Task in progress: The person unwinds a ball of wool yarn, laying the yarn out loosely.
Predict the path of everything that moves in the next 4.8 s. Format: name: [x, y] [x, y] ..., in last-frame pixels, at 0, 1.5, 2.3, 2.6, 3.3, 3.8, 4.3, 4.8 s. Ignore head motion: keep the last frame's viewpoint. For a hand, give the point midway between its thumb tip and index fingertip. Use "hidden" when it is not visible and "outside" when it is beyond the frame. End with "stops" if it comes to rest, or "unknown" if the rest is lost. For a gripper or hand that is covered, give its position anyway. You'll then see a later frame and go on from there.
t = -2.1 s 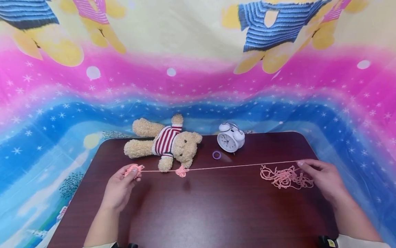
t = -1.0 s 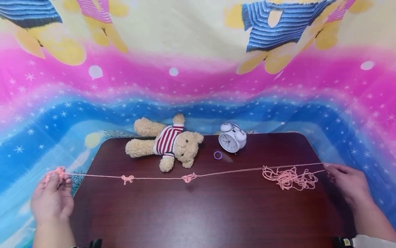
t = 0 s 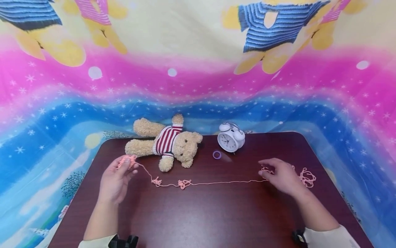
pink wool yarn ball: [127, 162] [172, 160] [135, 157] [124, 161] [113, 165] [110, 166] [119, 166] [132, 165]
left hand: [128, 157] [173, 156] [135, 154] [124, 157] [114, 161] [110, 163] [119, 163] [134, 161]
right hand: [256, 166] [187, 189] [217, 180] [237, 174] [287, 160] [313, 152] [293, 171] [283, 166]

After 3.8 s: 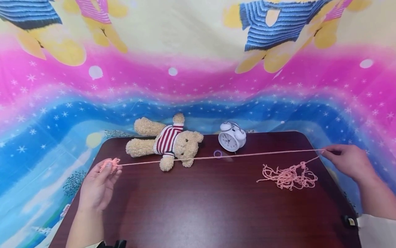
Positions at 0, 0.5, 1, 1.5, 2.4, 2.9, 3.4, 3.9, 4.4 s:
pink wool yarn ball: [111, 165] [119, 166] [133, 165] [158, 164] [188, 167] [188, 168] [180, 167] [174, 166] [164, 166]
left hand: [111, 162] [119, 163] [134, 161] [159, 159] [189, 165] [190, 166] [181, 165] [175, 165] [164, 164]
right hand: [315, 152] [295, 171] [284, 166] [250, 164] [198, 173] [201, 172] [215, 167] [231, 163] [249, 157]

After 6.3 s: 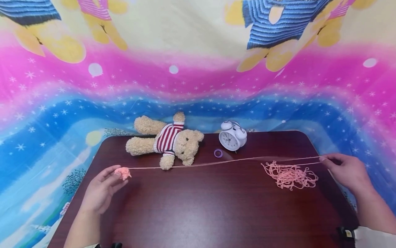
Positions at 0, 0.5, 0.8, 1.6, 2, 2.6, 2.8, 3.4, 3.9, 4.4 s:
pink wool yarn ball: [123, 173] [98, 178] [93, 180] [118, 175] [137, 171] [161, 167] [167, 167] [186, 170] [188, 170] [176, 166]
left hand: [119, 170] [95, 171] [94, 173] [118, 172] [135, 169] [159, 165] [165, 165] [184, 167] [185, 166] [174, 164]
right hand: [318, 157] [323, 158] [322, 158] [306, 159] [281, 156] [246, 157] [235, 159] [203, 170] [198, 173] [209, 170]

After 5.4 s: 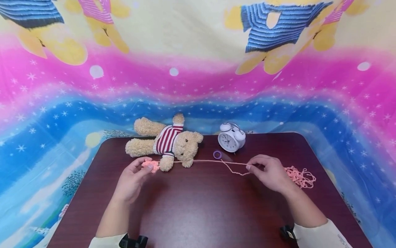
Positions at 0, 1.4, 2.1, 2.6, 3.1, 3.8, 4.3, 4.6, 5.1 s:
pink wool yarn ball: [150, 165] [117, 170] [98, 177] [87, 177] [98, 176] [122, 171] [141, 168] [150, 167] [164, 166]
left hand: [150, 162] [117, 168] [97, 173] [84, 173] [95, 172] [121, 170] [139, 164] [148, 164] [163, 164]
right hand: [244, 166] [292, 166] [307, 164] [313, 164] [300, 174] [294, 166] [269, 162] [253, 163] [225, 165]

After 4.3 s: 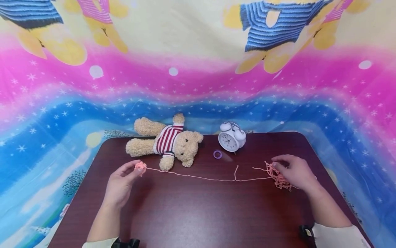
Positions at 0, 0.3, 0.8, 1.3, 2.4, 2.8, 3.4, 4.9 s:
pink wool yarn ball: [140, 167] [149, 167] [164, 166] [179, 167] [183, 167] [175, 169] [165, 172] [143, 171]
left hand: [139, 164] [148, 164] [163, 164] [178, 166] [181, 166] [173, 168] [162, 170] [140, 169]
right hand: [269, 162] [253, 163] [225, 165] [205, 170] [203, 171] [212, 168] [228, 167] [263, 166]

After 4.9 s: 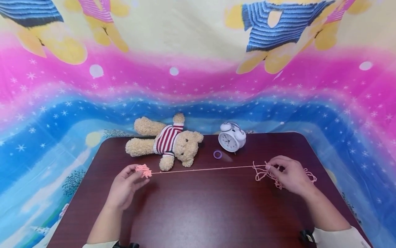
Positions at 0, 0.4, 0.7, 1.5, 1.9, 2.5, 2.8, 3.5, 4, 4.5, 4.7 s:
pink wool yarn ball: [144, 171] [133, 170] [124, 173] [104, 177] [93, 176] [109, 173] [115, 172] [137, 169] [151, 166] [167, 165] [174, 165]
left hand: [141, 169] [130, 168] [122, 170] [97, 173] [87, 175] [102, 172] [108, 172] [131, 167] [146, 165] [161, 164] [167, 164]
right hand: [263, 167] [279, 166] [291, 165] [308, 163] [317, 163] [307, 174] [310, 174] [288, 163] [263, 161] [242, 161] [233, 162]

